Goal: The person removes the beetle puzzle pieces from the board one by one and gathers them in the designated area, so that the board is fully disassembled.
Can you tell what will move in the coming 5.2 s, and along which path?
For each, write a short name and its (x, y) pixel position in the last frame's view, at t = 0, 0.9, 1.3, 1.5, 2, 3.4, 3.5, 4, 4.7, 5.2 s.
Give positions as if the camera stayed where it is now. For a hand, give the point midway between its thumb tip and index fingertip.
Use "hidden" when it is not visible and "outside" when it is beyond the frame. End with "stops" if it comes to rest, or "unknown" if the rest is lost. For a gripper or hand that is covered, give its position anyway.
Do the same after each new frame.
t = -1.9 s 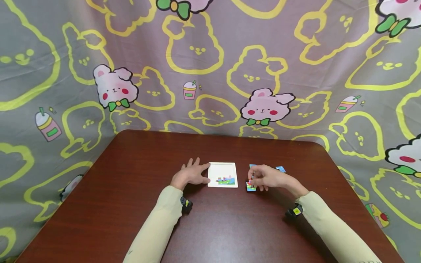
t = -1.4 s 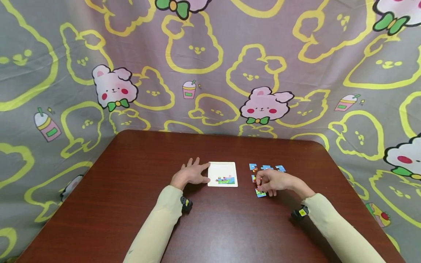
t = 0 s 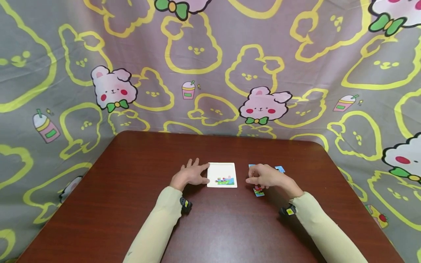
green edge puzzle piece: (221, 181) (221, 181) (221, 181) (221, 181) (220, 181) (221, 179) (221, 179) (228, 178) (246, 177) (261, 179)
right hand: (249, 182) (227, 176) (224, 179) (223, 180) (224, 182) (225, 178) (225, 177) (231, 176) (249, 175) (262, 178)

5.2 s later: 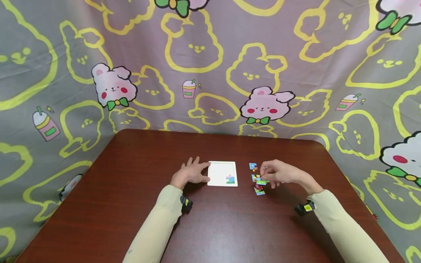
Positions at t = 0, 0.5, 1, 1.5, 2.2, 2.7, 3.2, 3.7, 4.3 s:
green edge puzzle piece: (261, 180) (270, 184) (273, 189) (274, 192) stops
right hand: (262, 179) (271, 182) (274, 187) (275, 188) (264, 185) (246, 179) (236, 178) (231, 181) (231, 181)

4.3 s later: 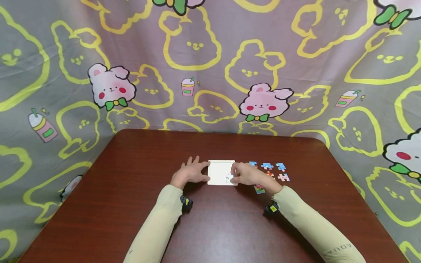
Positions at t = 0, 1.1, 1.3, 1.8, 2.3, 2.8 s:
blue and green corner puzzle piece: (230, 178) (243, 175) (249, 175) (261, 173) (275, 179) hidden
right hand: (232, 179) (244, 174) (251, 173) (264, 172) (277, 178) unknown

